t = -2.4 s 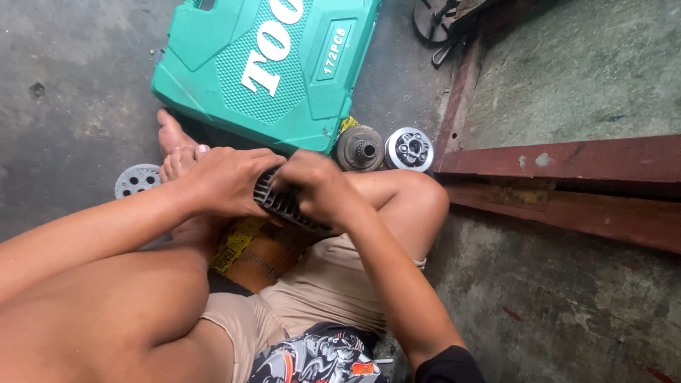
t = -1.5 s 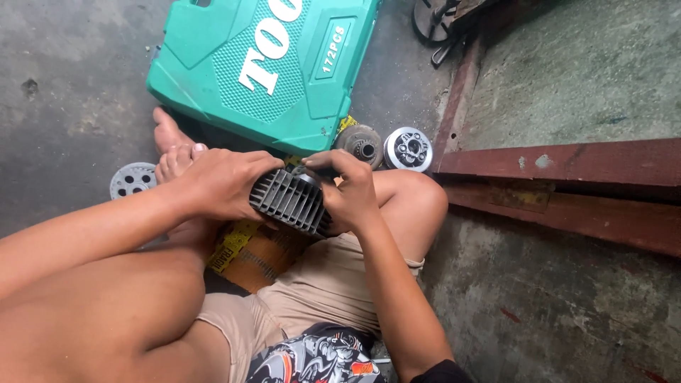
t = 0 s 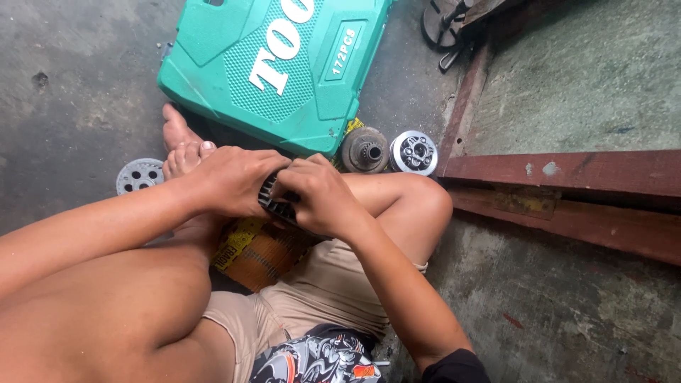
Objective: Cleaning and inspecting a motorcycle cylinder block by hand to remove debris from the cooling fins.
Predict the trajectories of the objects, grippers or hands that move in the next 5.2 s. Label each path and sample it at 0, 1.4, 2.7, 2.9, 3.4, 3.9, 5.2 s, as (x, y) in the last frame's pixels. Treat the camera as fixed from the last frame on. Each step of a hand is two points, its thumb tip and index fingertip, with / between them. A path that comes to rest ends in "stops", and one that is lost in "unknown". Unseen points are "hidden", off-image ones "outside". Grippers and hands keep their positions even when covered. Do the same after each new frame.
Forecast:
right hand: (288, 193)/(281, 199) (292, 177)/(295, 180) (289, 184)/(282, 191) (274, 201)/(274, 206) (287, 184)/(289, 189) (288, 189)/(295, 188) (289, 182)/(295, 181)

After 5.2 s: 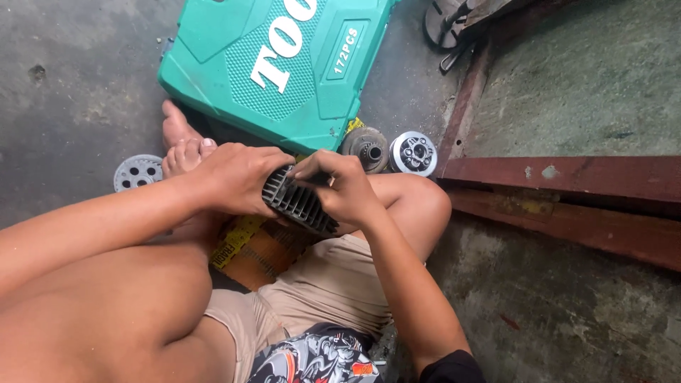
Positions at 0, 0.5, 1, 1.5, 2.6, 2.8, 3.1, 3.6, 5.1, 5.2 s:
finned motorcycle cylinder block: (300, 201) (295, 202) (295, 207) (298, 206) (294, 209) (288, 207) (294, 215) (300, 219) (290, 208) (290, 211)
small dark scraping tool: (313, 180) (316, 182) (319, 183) (322, 185) (307, 196) (312, 198) (319, 201) (361, 205) (303, 201) (306, 195)
left hand: (280, 221)/(284, 166) (280, 222)/(283, 167) (282, 222)/(280, 174) (279, 225)/(282, 171) (280, 228)/(280, 176) (280, 224)/(281, 177) (276, 227)/(281, 185) (276, 226)/(294, 184) (271, 224)/(284, 176) (274, 225)/(284, 176)
right hand: (293, 181)/(299, 180) (291, 197)/(284, 201) (291, 181)/(287, 195) (305, 187)/(317, 186) (289, 197)/(294, 202) (289, 192)/(285, 212) (295, 208)/(302, 208) (352, 204)/(367, 204) (287, 206)/(302, 194) (290, 199)/(306, 189)

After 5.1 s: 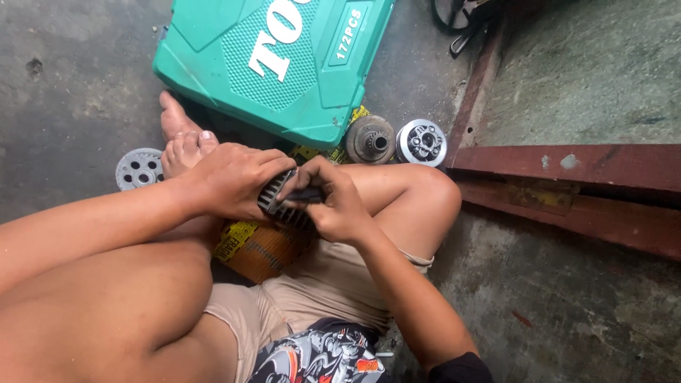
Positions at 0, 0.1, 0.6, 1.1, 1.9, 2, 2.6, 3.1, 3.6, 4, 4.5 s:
small dark scraping tool: (303, 195) (307, 189) (308, 186) (309, 183) (323, 182) (312, 189) (302, 190) (304, 190) (321, 185) (318, 186) (314, 188)
right hand: (287, 201)/(302, 188) (290, 193)/(306, 183) (284, 202)/(274, 204) (298, 185)/(308, 173) (304, 185)/(324, 168) (293, 194)/(308, 182) (282, 198)/(290, 182) (288, 183)/(291, 186) (307, 187)/(327, 176) (295, 193)/(282, 199) (299, 191)/(320, 181)

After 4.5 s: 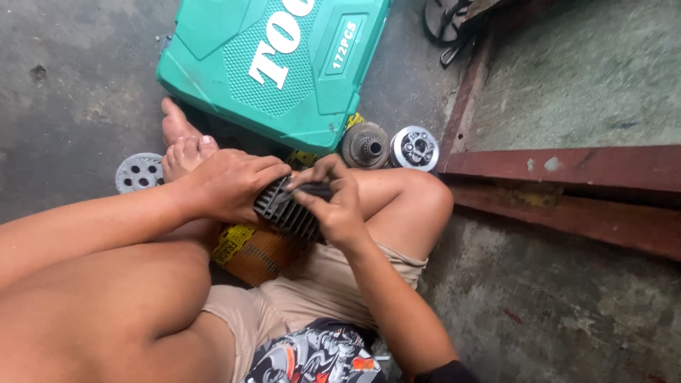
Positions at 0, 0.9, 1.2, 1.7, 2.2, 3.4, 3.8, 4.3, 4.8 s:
small dark scraping tool: (312, 189) (302, 194) (300, 197) (298, 204) (297, 210) hidden (304, 212) (288, 219) (343, 200)
right hand: (297, 193)/(317, 183) (286, 200)/(305, 189) (289, 193)/(291, 191) (279, 215)/(270, 223) (290, 212)/(284, 205) (281, 229)/(263, 226) (282, 208)/(299, 210) (272, 226)/(273, 221) (328, 197)/(338, 192)

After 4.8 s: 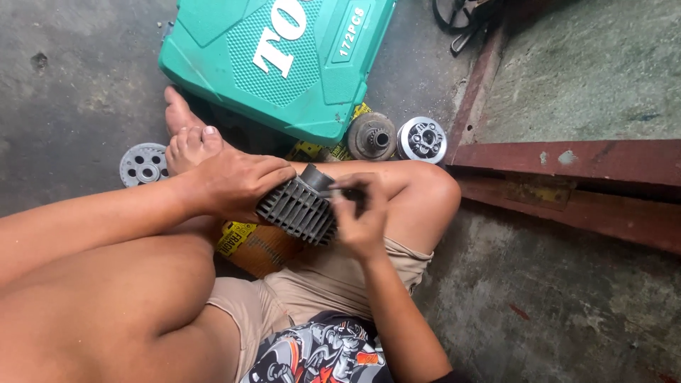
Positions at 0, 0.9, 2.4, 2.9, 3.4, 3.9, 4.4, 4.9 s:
finned motorcycle cylinder block: (300, 206) (341, 186) (420, 171) (338, 159) (407, 163) (357, 165) (364, 176) (365, 181)
left hand: (275, 216)/(292, 171) (304, 184)/(327, 172) (237, 63)/(294, 87) (270, 83)/(329, 114) (237, 62)/(303, 86) (282, 99)/(334, 138) (261, 83)/(316, 113) (305, 175)/(319, 115)
right hand: (333, 192)/(343, 187) (387, 193)/(350, 191) (358, 246)/(417, 201) (358, 200)/(377, 169) (422, 249)/(455, 204) (408, 199)/(377, 196) (341, 237)/(378, 197) (423, 214)/(386, 210)

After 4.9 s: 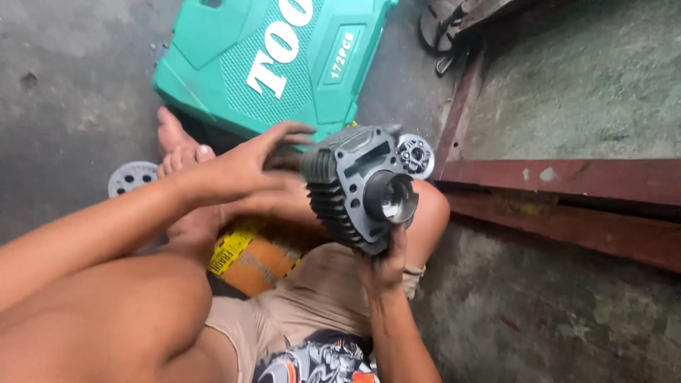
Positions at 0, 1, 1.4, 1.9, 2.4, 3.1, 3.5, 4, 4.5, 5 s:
finned motorcycle cylinder block: (359, 188) (320, 212) (324, 209) (320, 191) (321, 189) (318, 187) (318, 188) (317, 195) (314, 197) (309, 196)
small dark scraping tool: hidden hidden hidden hidden hidden hidden (346, 289) (371, 250) (360, 218) (345, 200)
left hand: (302, 183)/(313, 126) (297, 242)/(314, 163) (301, 239)/(307, 166) (302, 223)/(300, 157) (301, 219)/(303, 156) (299, 217)/(303, 154) (298, 217)/(302, 155) (294, 221)/(300, 162) (293, 224)/(302, 164) (293, 223)/(305, 157)
right hand: (415, 219)/(380, 217) (369, 201)/(339, 227) (377, 202)/(335, 219) (374, 224)/(372, 221) (283, 225)/(285, 213) (299, 245)/(297, 249) (341, 238)/(328, 241) (389, 231)/(373, 216) (343, 218)/(348, 212) (327, 191)/(325, 193)

